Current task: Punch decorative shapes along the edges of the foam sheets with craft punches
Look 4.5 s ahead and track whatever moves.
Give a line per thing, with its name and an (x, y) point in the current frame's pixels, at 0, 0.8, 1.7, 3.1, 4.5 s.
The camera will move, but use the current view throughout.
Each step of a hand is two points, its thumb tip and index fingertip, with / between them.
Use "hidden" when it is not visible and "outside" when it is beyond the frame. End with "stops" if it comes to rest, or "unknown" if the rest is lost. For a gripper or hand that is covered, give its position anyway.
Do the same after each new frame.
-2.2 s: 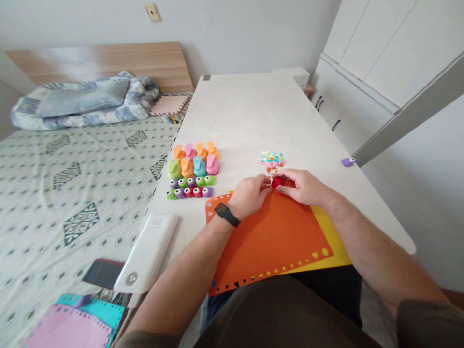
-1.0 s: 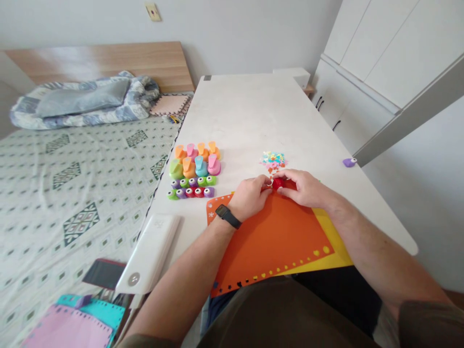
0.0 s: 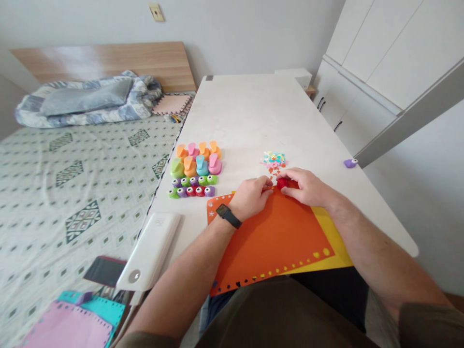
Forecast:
small red craft punch: (282, 184) (296, 167) hidden (290, 181) (296, 174)
right hand: (284, 190)/(277, 183) (295, 166)/(294, 163) (291, 178)/(285, 176) (283, 192)/(280, 185) (283, 175)/(284, 176)

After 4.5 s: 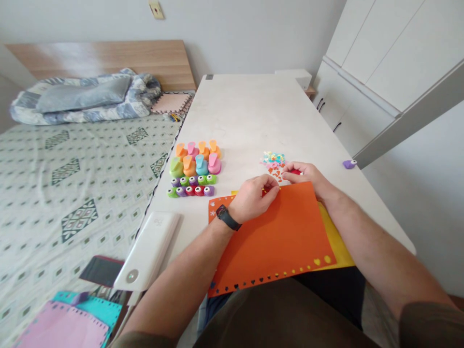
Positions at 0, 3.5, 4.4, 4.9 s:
small red craft punch: (296, 174) (219, 179) stops
small purple craft punch: (349, 164) (349, 164) (343, 158) (283, 173)
right hand: (283, 176)/(284, 176) (245, 164)/(249, 153) (338, 158)/(344, 157) (289, 175)/(287, 165)

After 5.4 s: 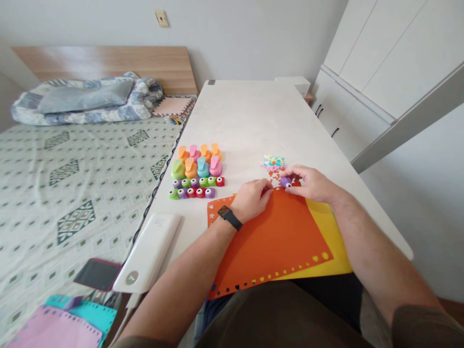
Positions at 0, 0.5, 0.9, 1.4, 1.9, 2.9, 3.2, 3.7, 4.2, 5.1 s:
left hand: (270, 191)/(272, 191) (269, 191)/(272, 191) (269, 191)/(272, 191) (269, 191)/(273, 191) (269, 191)/(273, 192) (270, 192)/(273, 192) (271, 192)/(273, 192) (291, 200)/(285, 182) (292, 200)/(284, 188) (290, 201)/(285, 187)
right hand: (287, 190)/(280, 179) (286, 188)/(280, 176) (285, 193)/(278, 181) (284, 194)/(277, 183) (284, 194)/(275, 184) (284, 195)/(279, 189) stops

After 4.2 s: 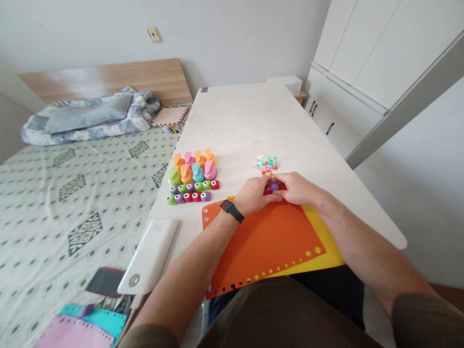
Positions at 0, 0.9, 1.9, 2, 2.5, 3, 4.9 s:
small purple craft punch: (274, 187) (272, 186) (280, 168) (280, 167) (276, 171) (276, 173) (214, 193)
left hand: (283, 198)/(275, 187) (281, 198)/(276, 185) (268, 194)/(269, 186) stops
right hand: (275, 194)/(269, 188) (274, 194)/(268, 187) (282, 161)/(276, 171) (282, 160)/(276, 171) (278, 163)/(274, 175) (277, 164)/(272, 175) (210, 197)/(215, 191)

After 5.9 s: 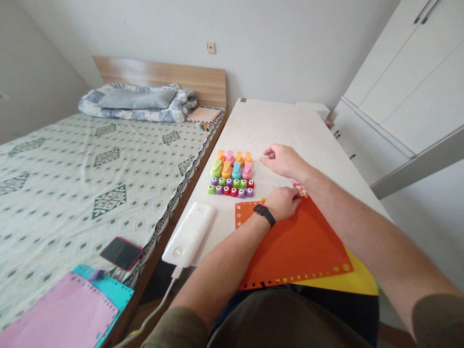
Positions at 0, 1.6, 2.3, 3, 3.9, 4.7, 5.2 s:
orange lever craft punch: (221, 157) (216, 142) (317, 177) (311, 187) (312, 194) stops
right hand: (262, 159)/(265, 155) (220, 137)/(220, 138) (329, 169)/(325, 167) (317, 182)/(311, 176) (316, 188)/(309, 182) stops

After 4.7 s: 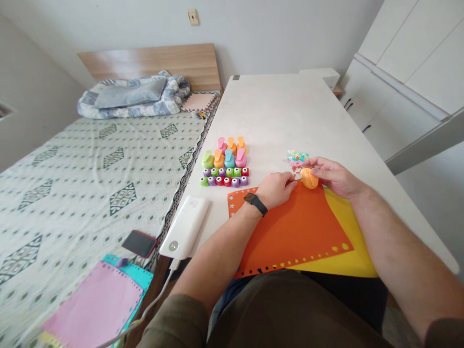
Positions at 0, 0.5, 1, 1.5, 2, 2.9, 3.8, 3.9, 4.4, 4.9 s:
right hand: (310, 171)/(303, 166) (311, 171)/(303, 167) (311, 171)/(304, 166) (312, 170)/(305, 164) (311, 171)/(303, 166) (310, 172)/(303, 167) (309, 171)/(313, 168) (309, 170)/(315, 169) (310, 170)/(326, 170) (310, 169)/(319, 169)

